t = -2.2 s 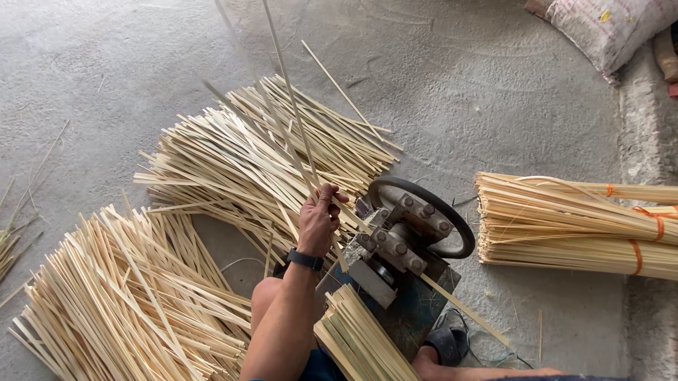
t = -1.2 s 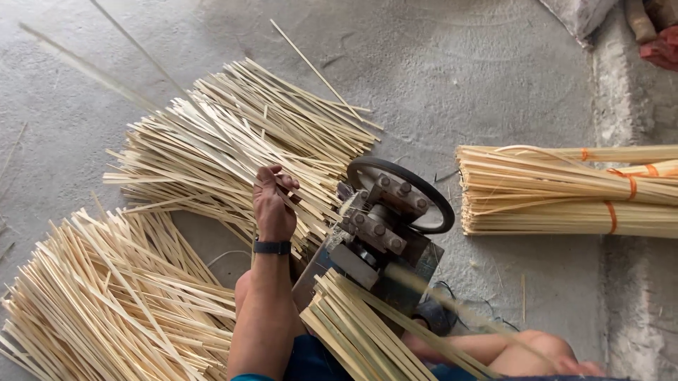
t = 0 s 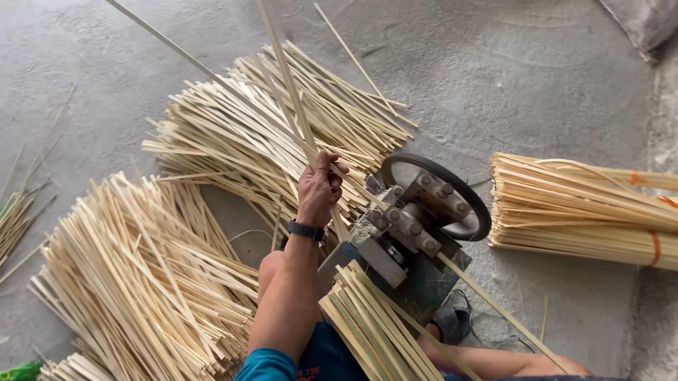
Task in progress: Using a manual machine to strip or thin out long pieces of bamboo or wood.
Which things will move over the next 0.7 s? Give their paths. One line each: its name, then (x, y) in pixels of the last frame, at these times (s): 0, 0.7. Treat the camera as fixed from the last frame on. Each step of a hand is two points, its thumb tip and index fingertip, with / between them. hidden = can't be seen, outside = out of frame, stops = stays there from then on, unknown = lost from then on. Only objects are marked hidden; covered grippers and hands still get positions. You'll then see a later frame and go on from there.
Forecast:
bunch of thin pale bamboo strips: (301, 116) (315, 122)
long bamboo strip: (424, 333) (396, 230)
left hand: (320, 153)/(335, 159) (335, 157)/(347, 166)

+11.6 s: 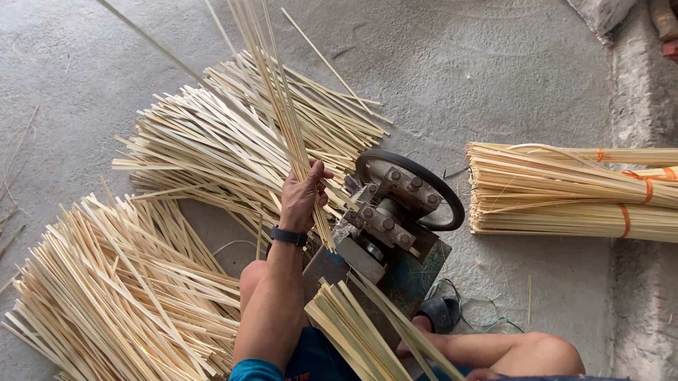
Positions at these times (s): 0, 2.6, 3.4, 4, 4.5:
long bamboo strip: hidden hidden (451, 285) (340, 191) (330, 183)

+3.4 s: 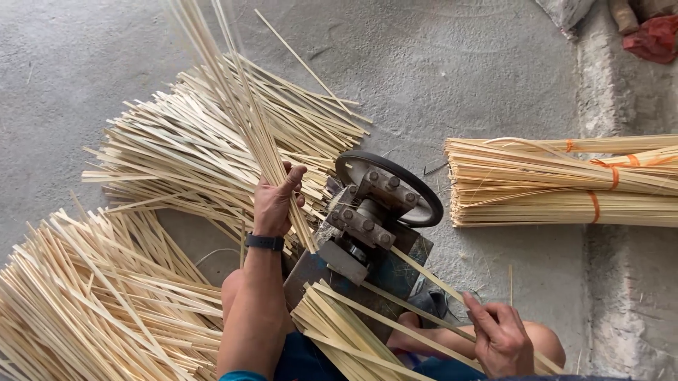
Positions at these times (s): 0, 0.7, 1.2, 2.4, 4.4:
bunch of thin pale bamboo strips: (251, 127) (258, 125) (267, 127) (253, 132) (220, 144)
long bamboo strip: (434, 279) (320, 194) (310, 186) hidden hidden
long pale bamboo strip: hidden (472, 269) (472, 269) (530, 257) hidden
left hand: (298, 171)/(289, 166) (297, 172)/(298, 171) (295, 163)/(295, 166) (258, 158)/(273, 153) (252, 160)/(269, 162)
right hand: (467, 315)/(463, 293) (490, 313)/(495, 295) (461, 292)/(459, 291) (435, 274)/(433, 271) unknown

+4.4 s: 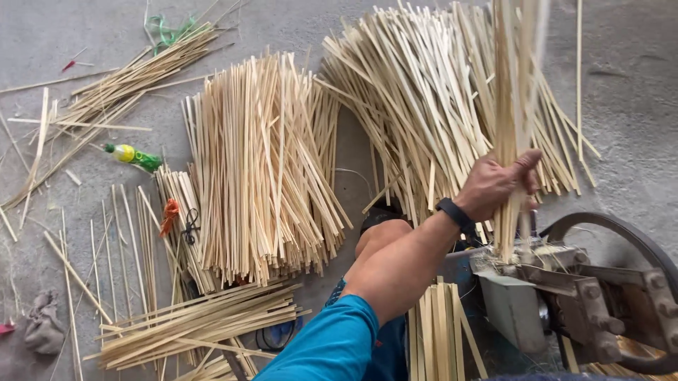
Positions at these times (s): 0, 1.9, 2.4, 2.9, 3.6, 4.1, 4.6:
bunch of thin pale bamboo strips: (514, 116) hidden (527, 144) (544, 140) (572, 146) (569, 139) (586, 144)
long bamboo strip: hidden hidden hidden outside (578, 239) hidden hidden
long bamboo strip: hidden hidden hidden (511, 373) outside outside outside

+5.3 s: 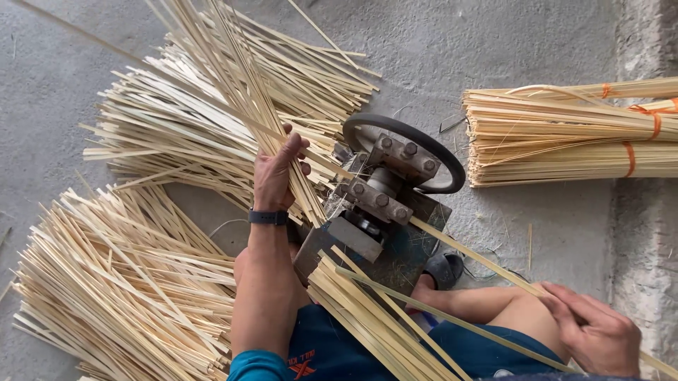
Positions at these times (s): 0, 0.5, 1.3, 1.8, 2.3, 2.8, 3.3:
bunch of thin pale bamboo strips: (254, 106) (220, 106) (210, 107) (250, 108) (245, 107) (239, 110) (261, 116)
long bamboo strip: (530, 288) (490, 266) hidden hidden hidden hidden hidden
long bamboo strip: (450, 319) (450, 319) (502, 283) (430, 226) hidden hidden hidden
long bamboo strip: hidden hidden hidden hidden (490, 292) (496, 274) (258, 117)
left hand: (294, 136)/(291, 125) (259, 132)/(263, 132) (253, 131)/(256, 127) (295, 138)/(286, 131) (278, 129)/(283, 127) (280, 139)/(274, 124) (304, 141)/(298, 135)
right hand: (547, 296)/(549, 288) (480, 293)/(483, 270) (511, 292)/(515, 276) (451, 342)/(453, 317) (571, 334)/(572, 331) (478, 297)/(485, 276) (433, 373)/(422, 339)

